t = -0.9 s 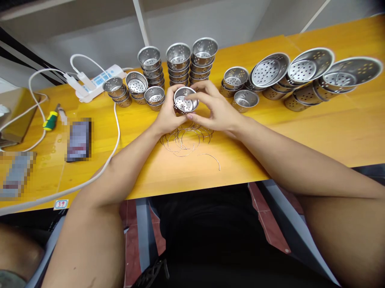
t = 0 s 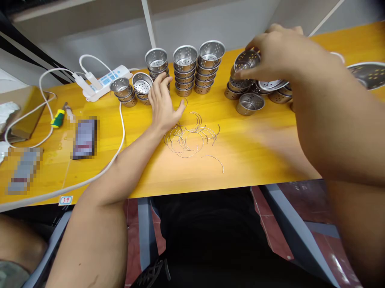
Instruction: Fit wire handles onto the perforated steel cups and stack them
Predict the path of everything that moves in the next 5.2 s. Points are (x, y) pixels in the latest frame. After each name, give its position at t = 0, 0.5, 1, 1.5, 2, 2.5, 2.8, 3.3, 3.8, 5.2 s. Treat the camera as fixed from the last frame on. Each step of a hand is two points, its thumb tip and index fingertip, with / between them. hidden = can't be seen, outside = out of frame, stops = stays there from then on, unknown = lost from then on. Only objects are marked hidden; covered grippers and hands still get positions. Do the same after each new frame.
perforated steel cup: (247, 63) (244, 71) (247, 71) stops
perforated steel cup: hidden hidden (170, 95) (175, 95) (176, 98) (175, 97) (175, 98) (175, 97) (175, 95) (185, 99)
curved wire handle: hidden hidden hidden hidden hidden hidden hidden hidden (186, 116) (209, 92)
tangle of wire handles: (189, 138) (189, 138) (189, 138) (184, 138) (180, 139) (179, 138) (179, 139) (179, 139) stops
left hand: (188, 104)/(174, 79) (183, 103)/(169, 81) (183, 104)/(172, 84) (184, 103)/(170, 83) (180, 108)/(169, 89) (180, 107)/(168, 89) (180, 107)/(169, 89) (181, 107)/(169, 87) (194, 101)/(175, 82) (201, 105)/(187, 85)
right hand: (232, 81)/(246, 55) (225, 83)/(242, 57) (213, 138)/(199, 125) (195, 138)/(188, 126) (191, 129)/(190, 131) (189, 127)/(190, 129) (190, 126)/(191, 127) (189, 125)/(191, 126) (193, 115)/(191, 115) (211, 87)/(205, 84)

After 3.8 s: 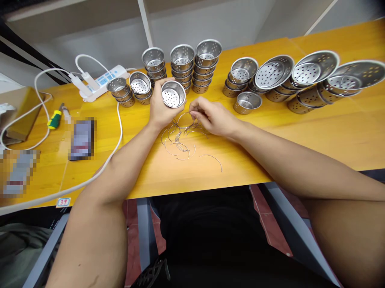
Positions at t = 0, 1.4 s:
perforated steel cup: (173, 95) (182, 98)
curved wire handle: (183, 115) (206, 92)
left hand: (191, 100)/(172, 81) (198, 105)/(184, 85)
right hand: (190, 114)/(189, 115) (207, 87)/(202, 84)

